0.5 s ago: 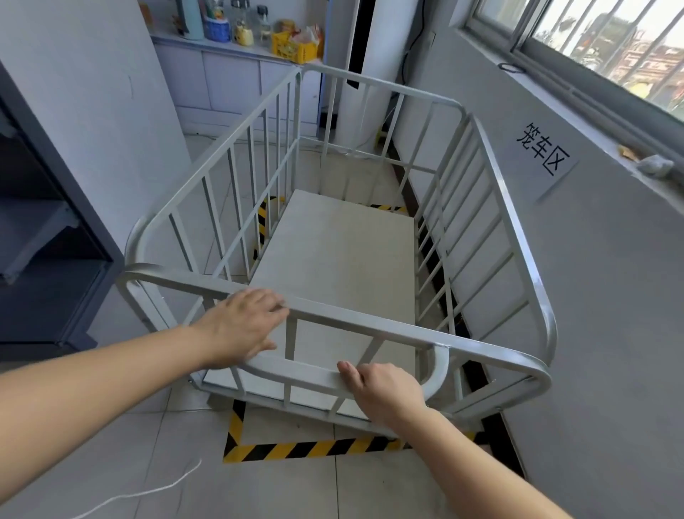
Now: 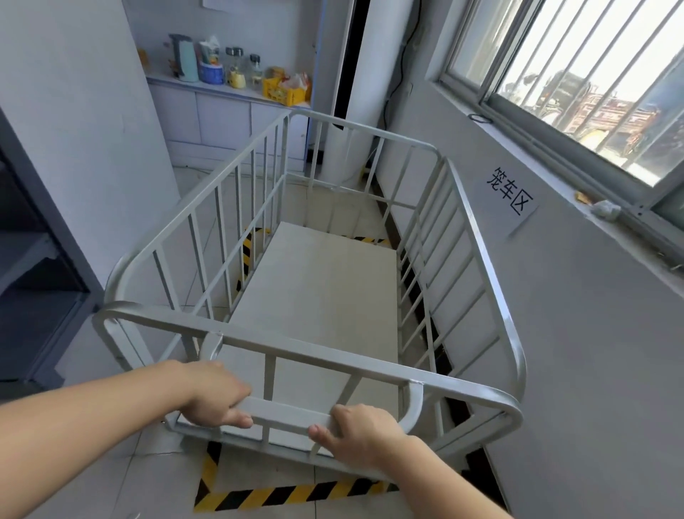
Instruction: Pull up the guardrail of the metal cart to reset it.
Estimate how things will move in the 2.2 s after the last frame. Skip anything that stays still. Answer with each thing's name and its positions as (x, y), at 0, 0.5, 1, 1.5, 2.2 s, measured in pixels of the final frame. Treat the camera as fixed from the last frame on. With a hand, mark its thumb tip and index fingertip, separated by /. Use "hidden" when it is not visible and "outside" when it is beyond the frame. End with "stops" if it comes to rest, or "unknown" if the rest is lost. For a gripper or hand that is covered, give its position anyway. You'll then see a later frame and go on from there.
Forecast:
white metal cage cart: (321, 300) (352, 297) (393, 285) (421, 279) (430, 272)
left hand: (253, 424)/(231, 409) (283, 423)/(257, 412) (372, 408)/(339, 401) (419, 404)/(381, 399) unknown
right hand: (304, 428)/(340, 436) (334, 424)/(361, 428) (417, 403)/(431, 409) (464, 395)/(472, 402) (479, 397)/(485, 402)

